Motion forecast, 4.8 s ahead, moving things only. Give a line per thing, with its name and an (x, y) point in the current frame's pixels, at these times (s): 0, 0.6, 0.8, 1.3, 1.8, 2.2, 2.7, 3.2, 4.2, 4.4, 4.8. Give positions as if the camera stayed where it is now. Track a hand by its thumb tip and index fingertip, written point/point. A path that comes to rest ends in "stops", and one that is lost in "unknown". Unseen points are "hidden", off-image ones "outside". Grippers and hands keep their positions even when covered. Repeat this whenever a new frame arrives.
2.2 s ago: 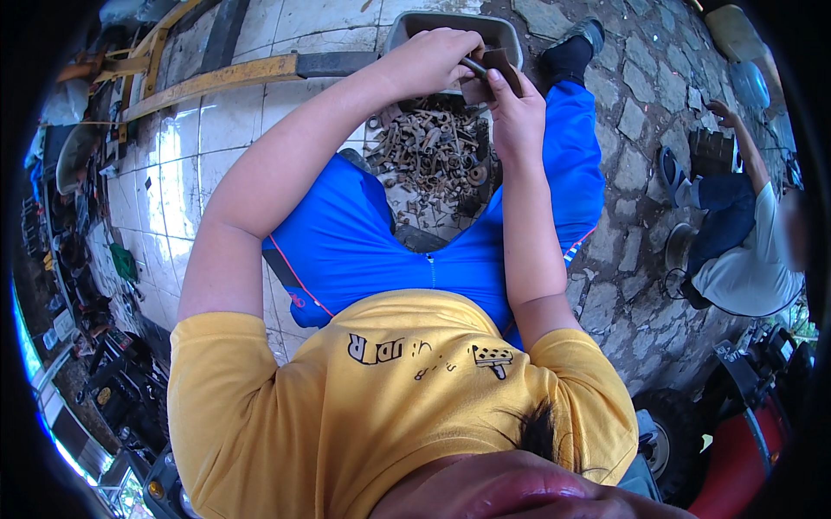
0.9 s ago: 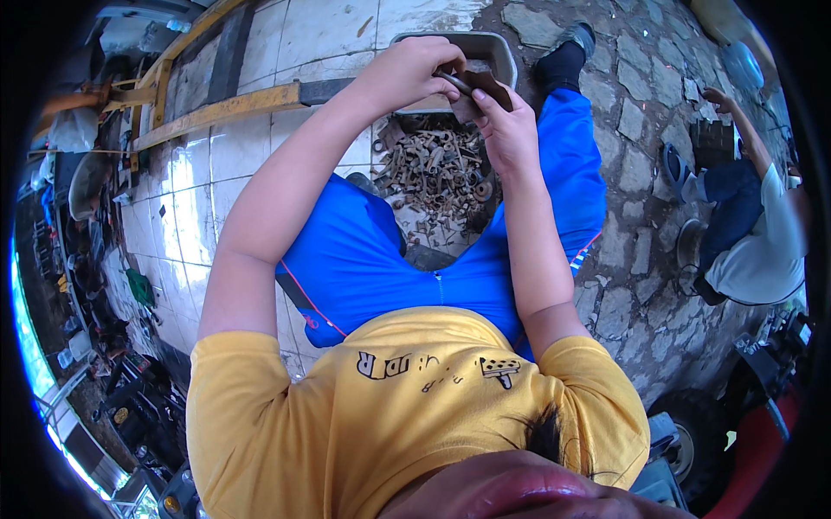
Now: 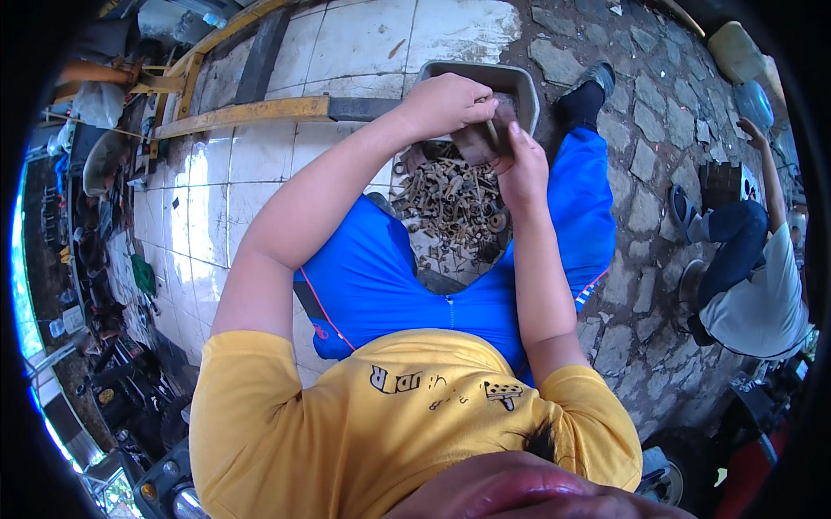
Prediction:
long metal bolt: (490, 125) (482, 130) (483, 132) (482, 135) (481, 132) (484, 135) (479, 132) (475, 132) (473, 134) (477, 134) (481, 133)
piece of brown sandpaper: (484, 135) (483, 138) (481, 141) (465, 147) (473, 141) (478, 142) (473, 140) (461, 142) stops
right hand: (520, 123)/(498, 112) (513, 124)/(485, 114) (512, 126)/(487, 120) (502, 129)/(478, 127) (504, 125)/(480, 121) (510, 125)/(486, 120) (506, 124)/(480, 120) (497, 127)/(473, 124) stops

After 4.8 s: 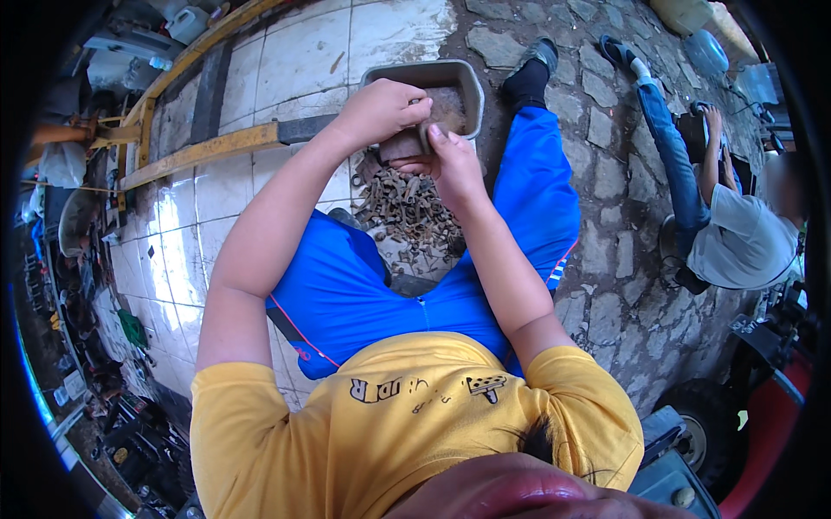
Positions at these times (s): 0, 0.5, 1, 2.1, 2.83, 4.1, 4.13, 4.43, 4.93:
piece of brown sandpaper: (408, 144) (404, 144) (405, 143) (407, 141) (406, 140) (411, 141) (406, 144) (404, 139) (417, 130)
right hand: (439, 121)/(412, 126) (437, 121)/(407, 129) (434, 121)/(407, 130) (440, 121)/(410, 124) (431, 127)/(402, 131) (436, 127)/(409, 128) (428, 133)/(401, 135) (426, 130)/(396, 135) (431, 124)/(406, 127)

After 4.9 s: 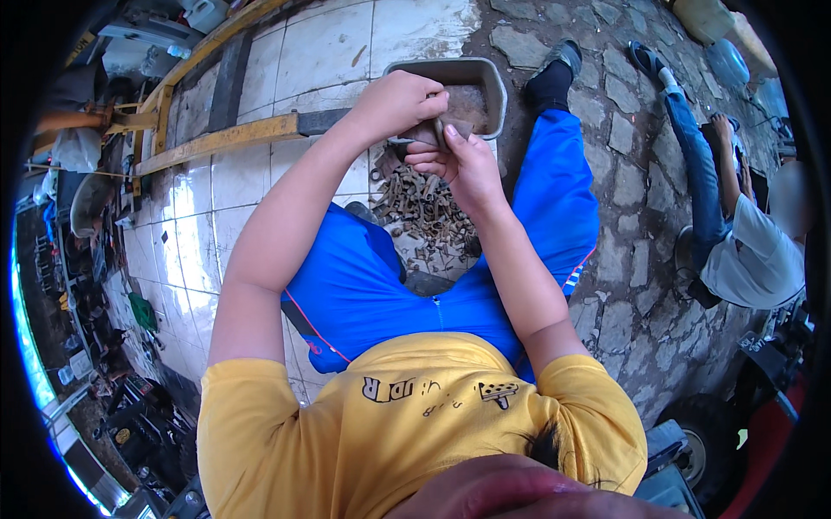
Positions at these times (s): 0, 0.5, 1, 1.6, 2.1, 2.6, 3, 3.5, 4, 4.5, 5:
long metal bolt: (438, 127) (438, 121) (438, 127) (427, 126) (432, 122) (437, 118) (437, 121) (455, 117) (461, 111) (468, 109) (468, 116)
piece of brown sandpaper: (440, 131) (465, 126) (449, 130) (438, 133) (440, 142) (444, 123) (435, 134) (465, 133) (473, 129) (466, 127) (467, 133)
left hand: (447, 101)/(425, 109) (444, 100)/(425, 107) (443, 100)/(426, 108) (439, 99)/(423, 105) (448, 104)/(431, 110) (440, 91)/(425, 99) (444, 95)/(427, 102) (461, 105)/(439, 103) stops
right hand: (455, 126)/(428, 127) (452, 131)/(452, 122) (446, 144)/(444, 126) (445, 128)/(436, 120) (446, 129)/(444, 119) (443, 145)/(438, 112) (448, 125)/(443, 119) (466, 125)/(459, 113) (473, 120)/(467, 107) (476, 117)/(470, 99) (480, 117)/(469, 105)

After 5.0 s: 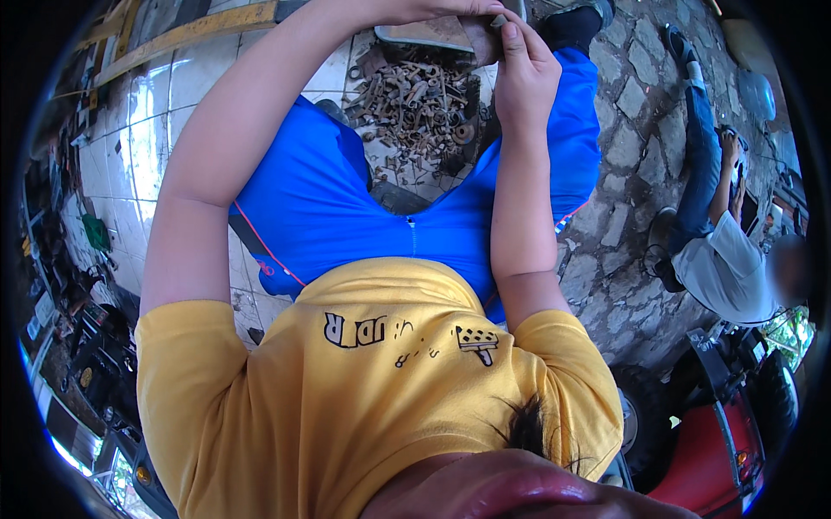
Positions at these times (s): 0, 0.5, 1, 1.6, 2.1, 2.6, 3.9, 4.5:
long metal bolt: (496, 21) (467, 15) (493, 14) (459, 4) outside (466, 3) outside outside
piece of brown sandpaper: (487, 39) (472, 32) (486, 34) (468, 24) (484, 21) (480, 23) (484, 19) (471, 20)
left hand: (500, 6)/outside outside/(466, 21) (505, 9)/(459, 16) outside/(436, 0) outside outside outside outside
right hand: (509, 26)/(496, 10) (478, 31)/(489, 12) (498, 29)/(505, 12) (475, 29)/(486, 10) (514, 22)/(506, 11) (522, 25)/(488, 6) (508, 24)/(485, 6) (499, 25)/(476, 6)

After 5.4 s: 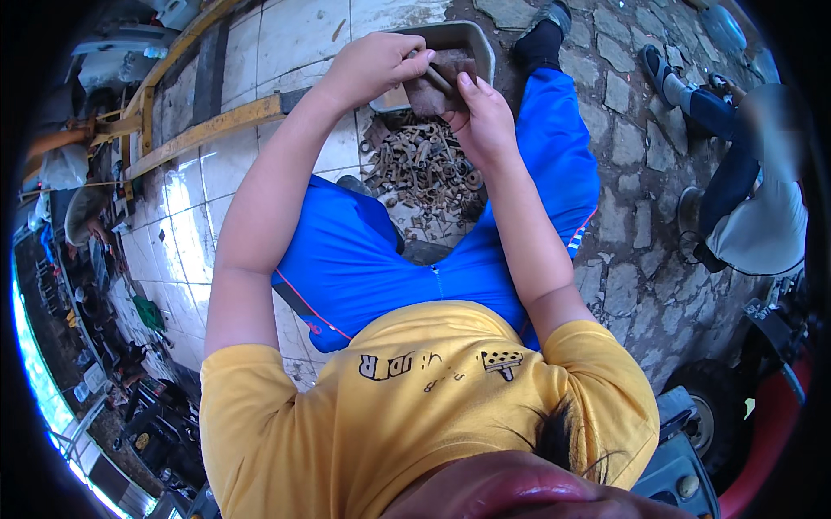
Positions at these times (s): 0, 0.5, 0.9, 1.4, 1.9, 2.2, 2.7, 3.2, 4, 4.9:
long metal bolt: (435, 75) (430, 67) (427, 65) (428, 70) (433, 73) (419, 61) (435, 75) (439, 70) (436, 71) (453, 73)
piece of brown sandpaper: (439, 86) (434, 85) (435, 83) (438, 87) (437, 87) (432, 81) (440, 91) (437, 88) (445, 93) (460, 93)
left hand: (430, 54)/(410, 58) (429, 50)/(409, 57) (424, 47)/(406, 54) (420, 48)/(405, 54) (426, 48)/(409, 53) (413, 37)/(403, 42) (431, 51)/(412, 59) (439, 53)/(422, 70) (431, 63)/(409, 70) (444, 62)/(420, 70)
right hand: (464, 75)/(441, 69) (466, 74)/(443, 67) (461, 75)/(439, 66) (465, 73)/(442, 65) (464, 74)/(441, 67) (460, 73)/(437, 65) (453, 79)/(438, 69) (439, 86)/(443, 66) (454, 78)/(456, 67) (469, 74)/(456, 68)

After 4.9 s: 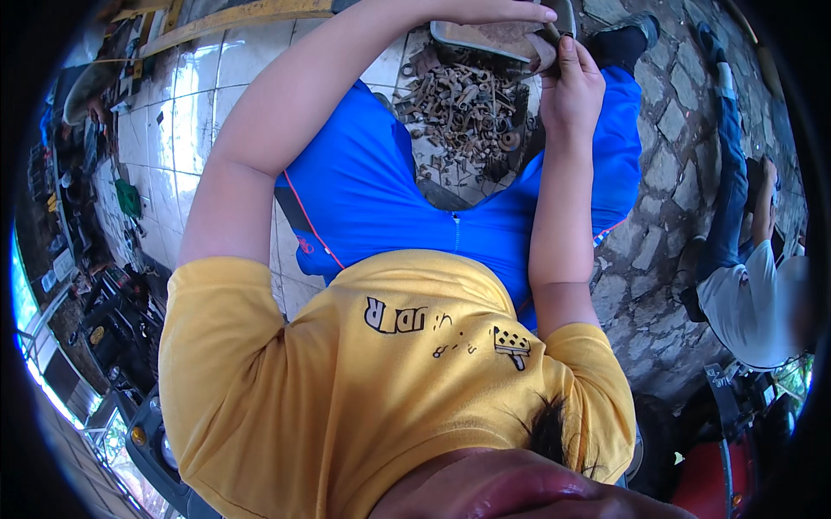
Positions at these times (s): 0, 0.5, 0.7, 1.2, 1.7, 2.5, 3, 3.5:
long metal bolt: (552, 31) (557, 31) (552, 20) (551, 27) (555, 30) (550, 29) (551, 24) (533, 18)
piece of brown sandpaper: (548, 52) (566, 62) (554, 50) (560, 59) (552, 53) (548, 52) (551, 50) (543, 48)
left hand: (549, 16)/(516, 13) (544, 11)/outside outside/(520, 8) (546, 33)/(520, 11) (551, 17)/(521, 6) (547, 14)/(508, 13) (544, 9)/(507, 11) outside/(475, 7)
right hand: (566, 39)/(553, 27) (593, 46)/(572, 38) (574, 39)/(573, 30) (582, 43)/(566, 34) (573, 40)/(559, 32) (566, 42)/(570, 35) (568, 40)/(573, 33) (547, 39)/(560, 32)

